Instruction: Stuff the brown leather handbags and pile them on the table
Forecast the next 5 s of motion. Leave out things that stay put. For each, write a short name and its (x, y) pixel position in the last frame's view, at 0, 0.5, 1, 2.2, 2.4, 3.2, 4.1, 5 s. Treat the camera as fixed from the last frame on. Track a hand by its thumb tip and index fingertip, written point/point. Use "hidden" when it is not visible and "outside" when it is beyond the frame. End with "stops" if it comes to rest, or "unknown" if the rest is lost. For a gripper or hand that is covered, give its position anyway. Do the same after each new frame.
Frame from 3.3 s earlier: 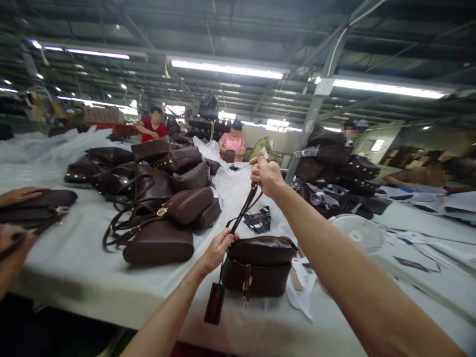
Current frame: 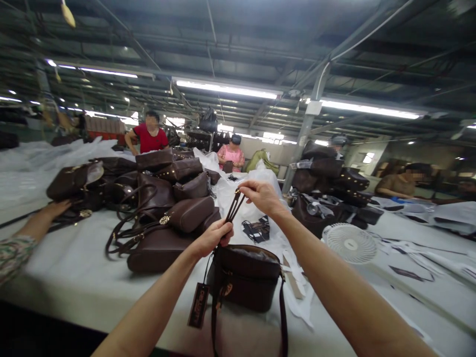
small brown handbag with long strap and tag: (245, 279) (257, 281) (264, 278) (243, 274) (242, 275) (244, 276) (248, 274) (254, 275)
left hand: (234, 223)/(229, 231) (228, 203)/(227, 214) (233, 204)/(227, 213) (237, 230)/(237, 226) (237, 233)/(236, 230) (238, 241)/(242, 240) (245, 226)/(244, 229) (246, 224)/(242, 226)
right hand: (240, 188)/(237, 189) (226, 243)/(233, 232) (234, 242)/(227, 225) (273, 229)/(263, 230) (272, 228)/(263, 229) (265, 230)/(252, 221) (259, 212)/(247, 204) (256, 231)/(257, 234)

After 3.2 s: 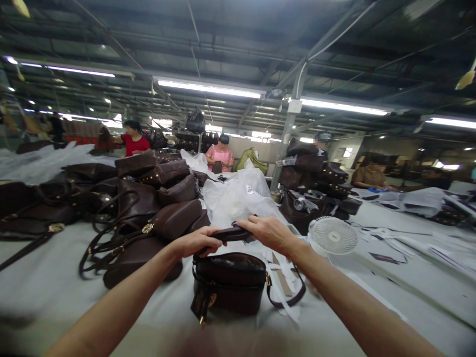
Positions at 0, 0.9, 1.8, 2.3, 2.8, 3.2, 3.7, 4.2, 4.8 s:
small brown handbag with long strap and tag: (229, 285) (232, 283) (240, 282) (246, 284) (242, 285) (233, 289) (234, 283) (233, 284) (237, 279)
left hand: (222, 247)/(227, 246) (228, 232)/(228, 234) (230, 229)/(227, 231) (229, 236)/(232, 235) (224, 226)/(222, 228) (217, 220)/(215, 224) (213, 215)/(210, 221) (235, 243)/(227, 251) (243, 242)/(235, 247)
right hand: (251, 233)/(237, 225) (242, 216)/(230, 208) (240, 236)/(241, 238) unknown

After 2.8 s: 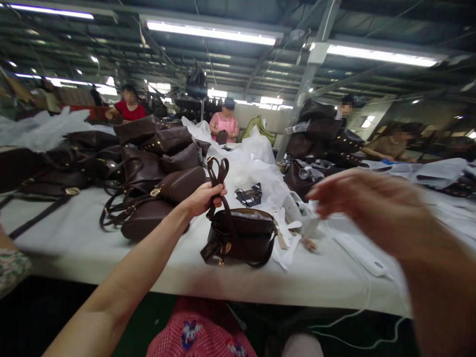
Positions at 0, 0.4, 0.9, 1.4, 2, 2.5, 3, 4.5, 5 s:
left hand: (226, 187)/(225, 189) (219, 181)/(218, 186) (216, 178)/(213, 183) (237, 201)/(229, 209) (245, 201)/(237, 206) (243, 208)/(240, 208) (245, 193)/(234, 200) (243, 189)/(237, 197) (241, 189)/(234, 198)
right hand: (295, 195)/(285, 211) (230, 215)/(226, 205) (254, 210)/(250, 213) (252, 194)/(252, 196) (248, 192)/(246, 188) (251, 186)/(248, 188) (248, 187)/(242, 182) (281, 229)/(280, 234) (264, 228)/(268, 237)

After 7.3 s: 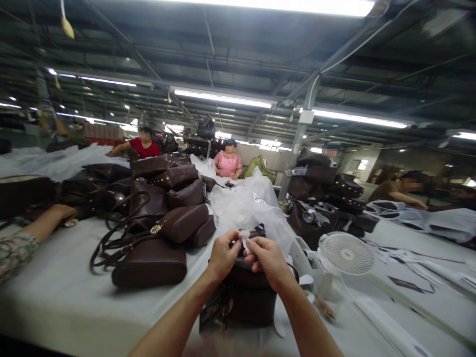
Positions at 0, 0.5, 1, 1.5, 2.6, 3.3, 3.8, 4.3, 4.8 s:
small brown handbag with long strap and tag: (247, 296) (253, 299) (250, 293) (248, 297) (251, 296) (249, 291) (259, 292) (258, 286) (247, 292)
white paper strip: (245, 242) (249, 250) (250, 247) (248, 254) (252, 256) (248, 241) (249, 238) (261, 256) (249, 270)
left hand: (241, 241)/(246, 242) (244, 248)/(252, 240) (242, 249)/(251, 246) (242, 252)/(247, 251) (251, 267)/(256, 258) (253, 248)/(257, 242) (255, 276)/(262, 269) (254, 296)/(255, 299) (242, 314)/(256, 299)
right hand: (242, 241)/(245, 248) (246, 240)/(249, 248) (249, 239)/(247, 238) (251, 241)/(249, 246) (243, 225)/(241, 229) (260, 251)/(256, 230) (261, 249)/(261, 249) (269, 266)/(270, 271) (264, 284)/(253, 286)

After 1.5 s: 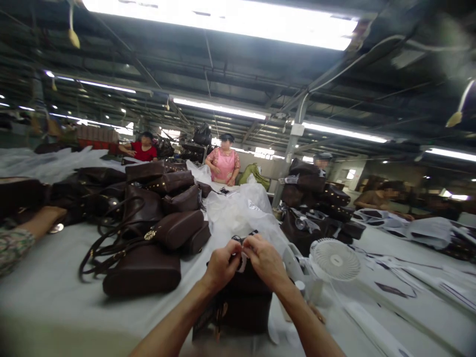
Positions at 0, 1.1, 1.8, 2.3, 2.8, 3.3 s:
small brown handbag with long strap and tag: (242, 302) (245, 301) (243, 296) (253, 297) (252, 291) (241, 298)
white paper strip: (242, 260) (246, 261) (242, 247) (244, 244) (255, 261) (243, 276)
left hand: (236, 257)/(241, 257) (245, 273)/(249, 264) (247, 253)/(251, 248) (249, 281)/(255, 274) (248, 302)/(249, 305) (236, 320)/(250, 305)
right hand: (245, 247)/(243, 252) (238, 231)/(236, 235) (254, 256)/(250, 236) (254, 255)/(254, 254) (262, 271)/(263, 276) (258, 289)/(247, 292)

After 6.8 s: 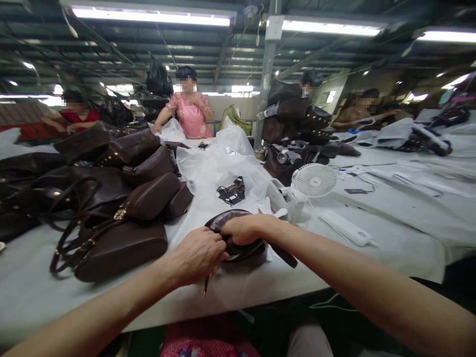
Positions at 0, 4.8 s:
small brown handbag with long strap and tag: (237, 243) (208, 214)
small brown leather handbag: (152, 197) (127, 159)
left hand: (229, 254)/(219, 257) (122, 158)/(125, 169)

